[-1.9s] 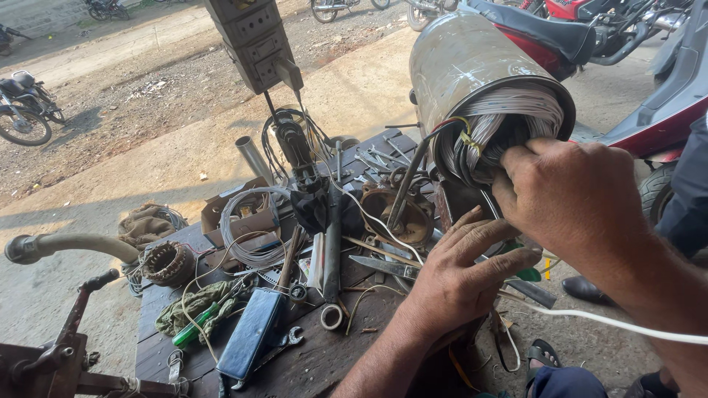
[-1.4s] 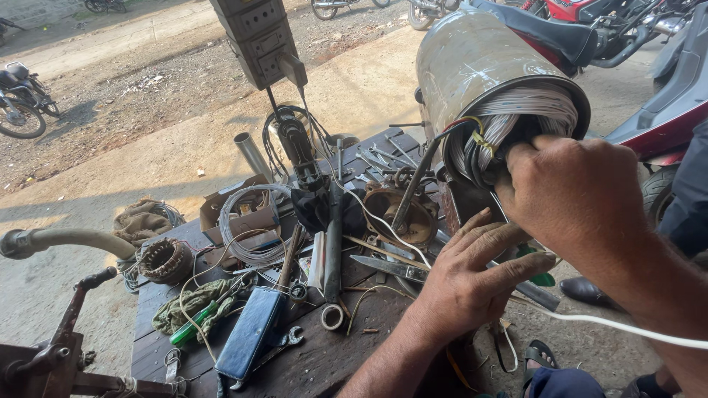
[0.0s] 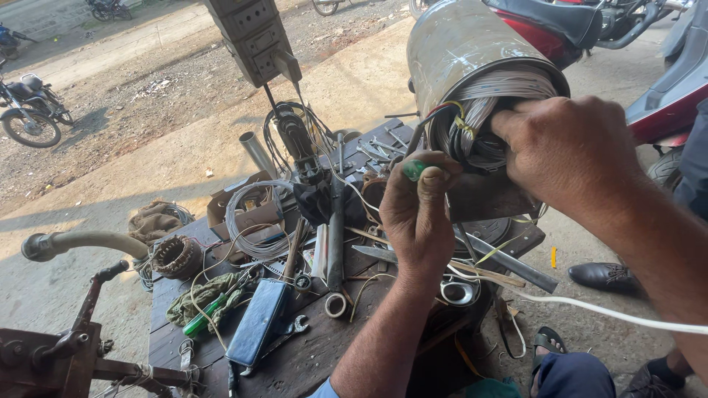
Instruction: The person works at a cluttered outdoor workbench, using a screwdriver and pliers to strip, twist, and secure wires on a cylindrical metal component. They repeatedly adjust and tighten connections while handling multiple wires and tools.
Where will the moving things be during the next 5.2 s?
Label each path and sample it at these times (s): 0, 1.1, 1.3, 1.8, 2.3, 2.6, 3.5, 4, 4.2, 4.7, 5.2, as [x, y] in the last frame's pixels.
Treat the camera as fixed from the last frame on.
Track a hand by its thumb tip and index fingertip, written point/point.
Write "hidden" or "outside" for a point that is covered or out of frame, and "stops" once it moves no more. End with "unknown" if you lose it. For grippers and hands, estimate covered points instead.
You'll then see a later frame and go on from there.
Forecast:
green-handled screwdriver: [426, 180] [466, 221] [463, 229] [456, 251] [457, 244] [457, 253] [416, 270] [435, 243] [436, 237] [442, 245] [453, 266]
yellow binding strip: [487, 254] [521, 165] [527, 177] [520, 184] [499, 191] [483, 201] [462, 206] [495, 187] [510, 206] [512, 189] [487, 208]
left hand: [434, 171]/[443, 160] [462, 212]/[471, 183] [451, 222]/[471, 198] [451, 240]/[460, 224] [455, 228]/[469, 212] [452, 239]/[465, 224] [453, 269]/[448, 260] [449, 242]/[454, 238] [453, 235]/[457, 233] [471, 246]/[464, 247] [496, 263]/[490, 258]
right hand: [515, 137]/[505, 130] [500, 179]/[507, 135] [525, 205]/[539, 158] [531, 219]/[540, 211] [520, 219]/[508, 204] [494, 208]/[486, 204] [491, 196]/[521, 181] [518, 219]/[507, 213] [557, 265]/[547, 251] [558, 228]/[549, 232] [464, 180]/[492, 148]

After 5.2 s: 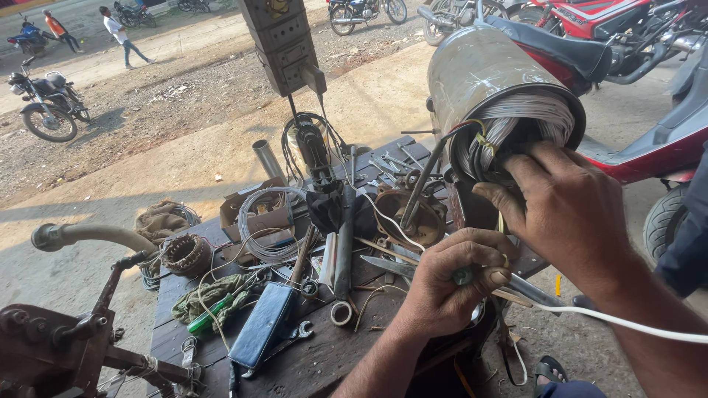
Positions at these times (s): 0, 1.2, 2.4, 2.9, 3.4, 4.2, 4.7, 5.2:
green-handled screwdriver: [465, 277] [444, 255] hidden hidden hidden hidden [473, 235] hidden
yellow binding strip: [501, 223] [493, 203] [487, 234] [495, 235] [498, 249] [497, 228] [517, 233] [517, 230]
left hand: [508, 277]/[502, 272] [464, 245]/[470, 240] [471, 201]/[486, 169] [473, 199]/[497, 163] [482, 202]/[488, 168] [478, 198]/[485, 167] [464, 196]/[485, 169] [481, 202]/[505, 138]
right hand: [478, 195]/[507, 167] [501, 198]/[529, 168] [488, 212]/[498, 203] [490, 197]/[497, 193] [488, 231]/[481, 214] [489, 225]/[469, 226] [508, 261]/[498, 248] [501, 256]/[488, 226]

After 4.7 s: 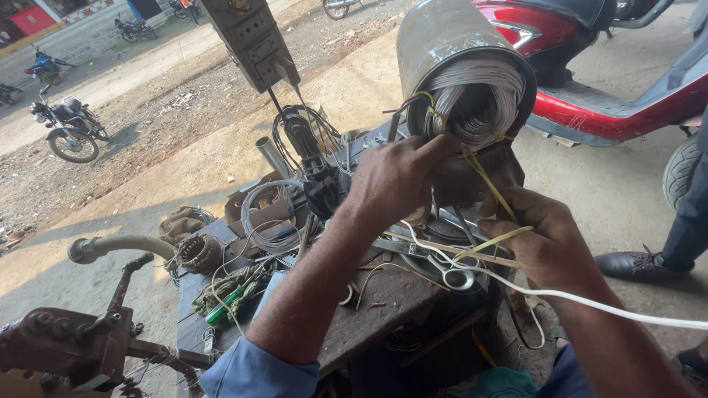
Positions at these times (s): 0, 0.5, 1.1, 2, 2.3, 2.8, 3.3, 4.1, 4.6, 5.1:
green-handled screwdriver: [451, 206] hidden hidden [455, 205] [454, 214] [437, 198] [447, 190] [444, 199] [430, 201] [428, 197]
yellow binding strip: [498, 199] [490, 195] [492, 200] [503, 209] [499, 213] [508, 203] [510, 199] [500, 187] [495, 190] [482, 191]
left hand: [440, 169]/[456, 139] [455, 172]/[471, 106] [446, 160]/[460, 132] [469, 174]/[458, 142] [468, 171]/[462, 141] [444, 171]/[433, 145] [467, 169]/[444, 158] [448, 166]/[442, 160] [444, 170]/[436, 148] [457, 185]/[441, 177]
right hand: [491, 227]/[481, 215] [476, 222]/[462, 195] [492, 241]/[485, 224] [491, 241]/[491, 229] [483, 244]/[483, 231] [500, 240]/[495, 228] [504, 228]/[499, 221] [483, 218]/[489, 205] [488, 210]/[482, 203] [461, 215]/[476, 205]

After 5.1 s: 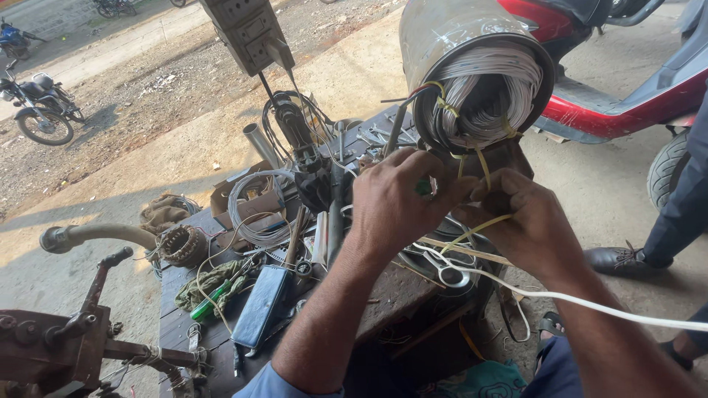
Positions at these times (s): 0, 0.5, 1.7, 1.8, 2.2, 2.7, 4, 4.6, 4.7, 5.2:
green-handled screwdriver: [431, 192] [446, 193] hidden hidden hidden hidden hidden hidden hidden hidden
yellow binding strip: [487, 188] [494, 179] [478, 172] [475, 169] [473, 175] [472, 188] [481, 199] [480, 216] [483, 215] [479, 192]
left hand: [462, 181]/[445, 172] [470, 168]/[462, 149] [452, 159]/[458, 141] [454, 154]/[461, 140] [454, 155]/[470, 133] [446, 160]/[465, 144] [441, 152]/[467, 132] [463, 159]/[472, 130] [463, 156]/[472, 132] [469, 166]/[469, 129]
right hand: [464, 212]/[479, 202] [470, 182]/[495, 172] [456, 173]/[466, 157] [455, 173]/[464, 161] [468, 159]/[469, 153] [463, 167]/[469, 151] [461, 175]/[446, 186] [466, 183]/[447, 186] [471, 183]/[454, 186] [471, 196]/[455, 195]

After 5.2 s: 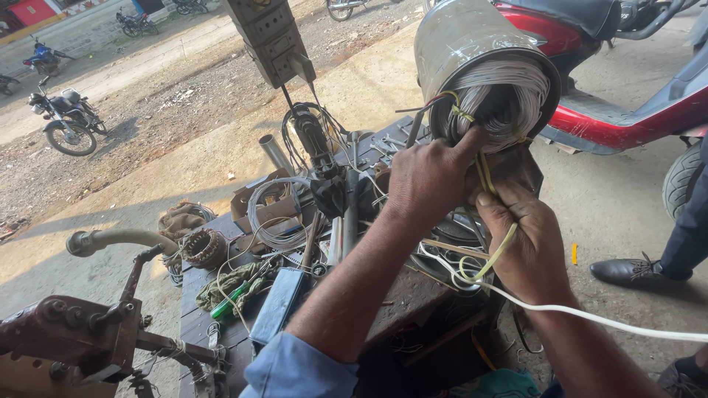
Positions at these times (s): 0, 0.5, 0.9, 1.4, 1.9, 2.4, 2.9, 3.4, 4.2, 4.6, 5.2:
green-handled screwdriver: hidden hidden hidden hidden [463, 215] [444, 205] [358, 249] hidden hidden hidden hidden
yellow binding strip: [491, 193] [494, 203] [496, 200] [496, 205] [507, 206] [512, 210] [505, 211] [496, 218] [531, 202] [510, 204] [491, 200]
left hand: [482, 170]/[481, 135] [486, 161]/[481, 130] [477, 170]/[485, 117] [469, 155]/[493, 105] [461, 150]/[473, 121] [454, 186]/[448, 187] [369, 233]/[368, 241] [395, 263]/[393, 253] [474, 188]/[480, 177] [485, 181]/[478, 168] [470, 178]/[479, 163]
right hand: [484, 197]/[468, 196] [484, 204]/[474, 203] [482, 216]/[485, 218] [477, 214]/[478, 212] [489, 220]/[497, 218] [487, 234]/[499, 228] [479, 254]/[499, 237] [474, 269]/[488, 234] [519, 296]/[525, 201] [513, 289]/[500, 226] [509, 269]/[514, 205]

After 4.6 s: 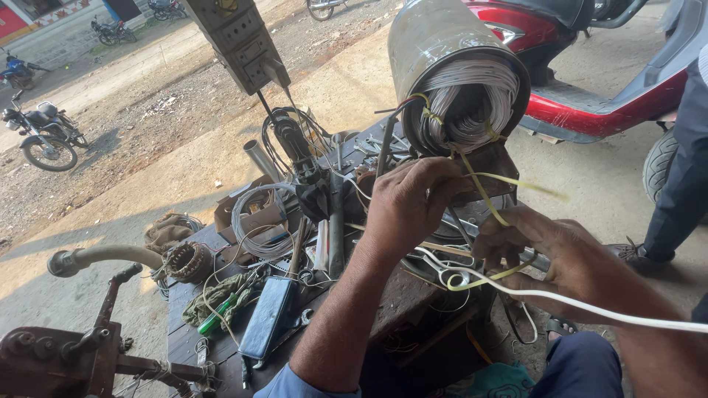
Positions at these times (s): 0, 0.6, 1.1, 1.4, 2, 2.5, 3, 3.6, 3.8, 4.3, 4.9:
yellow binding strip: [489, 203] [469, 201] [472, 200] [462, 215] [475, 208] [468, 230] [476, 238] [470, 234] [465, 237] [465, 229] [464, 229]
left hand: [463, 182]/[455, 169] [448, 180]/[455, 164] [459, 185]/[464, 166] [461, 184]/[469, 165] [470, 176]/[463, 168] [468, 186]/[465, 189] [472, 191]/[465, 197] [476, 186]/[463, 197] [461, 189]/[460, 198] [454, 186]/[458, 183] [459, 191]/[454, 195]
right hand: [496, 289]/[482, 225] [490, 270]/[491, 206] [528, 222]/[500, 180] [564, 185]/[553, 160] [473, 176]/[472, 162] [457, 162]/[438, 149] [466, 167]/[439, 152] [469, 168]/[434, 159] [469, 165]/[435, 157] [463, 151]/[444, 136] [465, 153]/[446, 141]

